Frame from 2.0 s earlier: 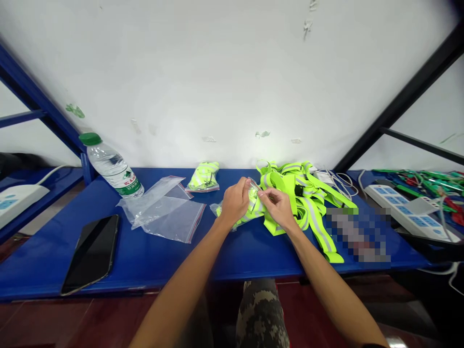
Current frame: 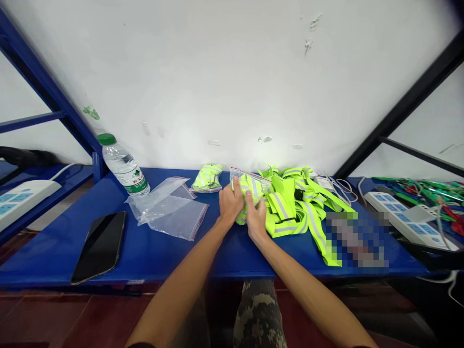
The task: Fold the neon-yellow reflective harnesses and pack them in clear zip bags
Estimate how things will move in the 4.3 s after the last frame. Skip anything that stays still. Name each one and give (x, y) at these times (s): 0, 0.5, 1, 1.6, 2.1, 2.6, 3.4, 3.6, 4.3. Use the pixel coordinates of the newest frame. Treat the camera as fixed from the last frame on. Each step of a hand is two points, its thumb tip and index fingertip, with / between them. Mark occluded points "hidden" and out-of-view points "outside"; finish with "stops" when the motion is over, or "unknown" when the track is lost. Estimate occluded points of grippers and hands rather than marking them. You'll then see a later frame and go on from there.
zip bag packed with a neon-yellow harness: (248, 193) (247, 193) (229, 187) (230, 178) (234, 181) stops
empty clear zip bag: (179, 217) (179, 217) (182, 221) (205, 214) (212, 210) (213, 218) stops
neon-yellow reflective harness with black buckle: (289, 198) (289, 198) (289, 198) (289, 198) (287, 194) (278, 200) (249, 196) (248, 197) (253, 170)
left hand: (240, 180)/(243, 192) (233, 181)/(240, 194) (203, 206)/(204, 202) (221, 209)/(222, 201) (239, 199)/(238, 186) (267, 191)/(257, 181) (200, 162)/(193, 154) (214, 171)/(213, 161) (210, 173)/(212, 151)
right hand: (248, 192)/(248, 188) (242, 194)/(241, 192) (240, 193)/(236, 178) (238, 191)/(229, 182) (275, 195)/(286, 182) (256, 210)/(256, 192) (278, 198)/(278, 187) (269, 195)/(268, 175) (284, 107)/(273, 123)

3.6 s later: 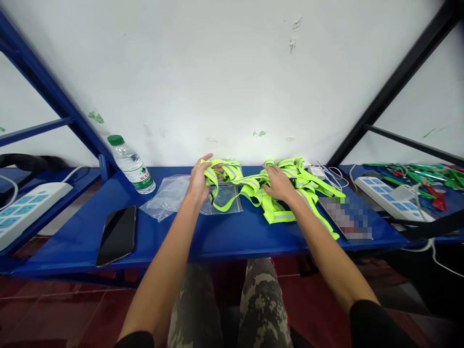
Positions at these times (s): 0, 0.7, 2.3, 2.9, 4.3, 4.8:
neon-yellow reflective harness with black buckle: (245, 184) (247, 159) (268, 128) (251, 171) (263, 157) (247, 184)
left hand: (214, 163)/(212, 155) (210, 166)/(211, 146) (174, 141)/(169, 127) (241, 169)/(243, 146) (210, 137)/(211, 140) (227, 175)/(220, 176)
right hand: (265, 184)/(263, 165) (272, 102)/(264, 117) (279, 93)/(278, 97) (243, 109)/(250, 120) (306, 118)/(302, 128) (268, 165)/(266, 166)

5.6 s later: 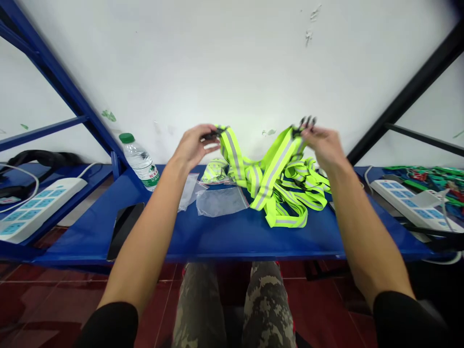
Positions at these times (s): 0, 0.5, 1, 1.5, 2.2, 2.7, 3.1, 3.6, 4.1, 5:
neon-yellow reflective harness with black buckle: (259, 171) (263, 176) (252, 185) (250, 193) (251, 196) (254, 187) (253, 177) (252, 179) (268, 169) (261, 179)
left hand: (212, 130)/(215, 131) (221, 142)/(218, 136) (238, 154)/(238, 164) (251, 176)/(244, 184) (259, 170)/(259, 173) (233, 162)/(214, 165) (217, 155)/(207, 156) (218, 148)/(205, 148) (226, 154)/(212, 148) (250, 153)/(249, 133)
right hand: (294, 133)/(290, 133) (301, 127)/(297, 135) (268, 155)/(265, 165) (257, 180)/(256, 183) (253, 181)/(256, 175) (280, 190)/(292, 183) (297, 164)/(297, 160) (302, 175)/(301, 171) (334, 138)/(324, 132) (245, 165)/(250, 161)

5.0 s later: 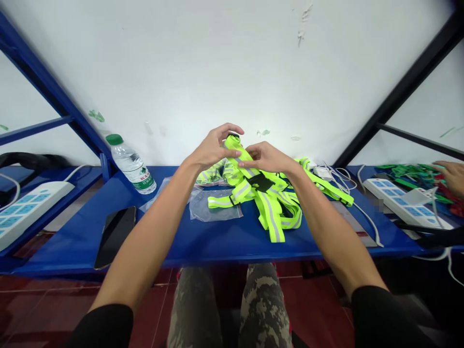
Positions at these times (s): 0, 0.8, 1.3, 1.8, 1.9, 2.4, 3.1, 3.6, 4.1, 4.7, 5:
neon-yellow reflective harness with black buckle: (254, 181) (259, 136) (248, 181) (242, 107) (233, 183) (236, 193) (236, 194) (235, 193) (229, 194) stops
left hand: (242, 155)/(241, 134) (257, 173)/(254, 159) (219, 192)/(216, 192) unknown
right hand: (238, 167)/(243, 162) (276, 95)/(281, 101) (284, 157)/(289, 157) (297, 122)/(300, 121) (265, 184)/(270, 183) (259, 204)/(266, 196) (274, 214)/(277, 211) (267, 200)/(274, 196) (249, 209)/(240, 206) (247, 216)/(235, 214) (246, 215)/(239, 215)

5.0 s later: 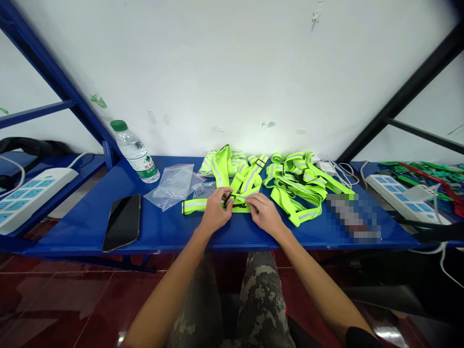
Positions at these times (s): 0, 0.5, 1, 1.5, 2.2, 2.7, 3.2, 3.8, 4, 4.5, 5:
neon-yellow reflective harness with black buckle: (233, 187) (234, 186) (234, 186) (235, 184) (234, 187) (234, 187) (232, 190) (232, 191) (242, 187) (244, 189) (247, 189)
left hand: (232, 200)/(234, 193) (237, 199)/(233, 195) (238, 196)/(234, 193) (241, 202)/(242, 198) (238, 187)/(234, 196) (235, 190)/(231, 194) (211, 204)/(200, 189) (211, 200)/(206, 187) (241, 200)/(236, 189) (244, 207)/(253, 197) (260, 216)/(262, 203)
right hand: (250, 205)/(242, 205) (253, 199)/(249, 198) (255, 191)/(247, 191) (257, 192)/(248, 193) (247, 199)/(248, 186) (253, 203)/(242, 197) (234, 214)/(227, 207) (244, 216)/(234, 209) (246, 219)/(238, 214) (256, 172)/(260, 169) (248, 158)/(256, 159)

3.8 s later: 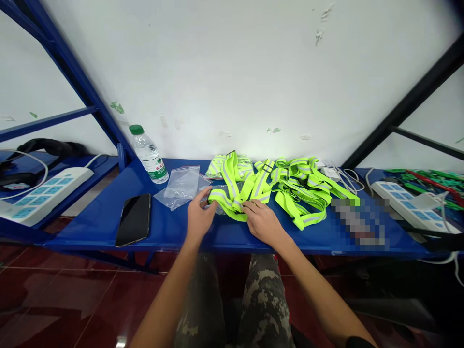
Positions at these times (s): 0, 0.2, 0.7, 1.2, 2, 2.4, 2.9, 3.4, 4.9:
neon-yellow reflective harness with black buckle: (238, 192) (247, 189) (249, 192) (252, 191) (249, 190) (246, 188) (248, 195) (252, 199) (250, 192)
left hand: (218, 201)/(213, 188) (247, 202)/(241, 191) (249, 209)/(258, 199) (264, 217)/(267, 206) (270, 228)/(268, 210) (267, 227)/(266, 212) (265, 225)/(263, 210) (257, 230)/(252, 209) (254, 213)/(255, 204)
right hand: (249, 217)/(239, 210) (251, 221)/(243, 215) (261, 176)/(265, 173) (253, 162)/(261, 163) (255, 168)/(258, 163) (241, 159)/(240, 154) (255, 185)/(257, 189) (260, 226)/(254, 212) (258, 216)/(253, 210)

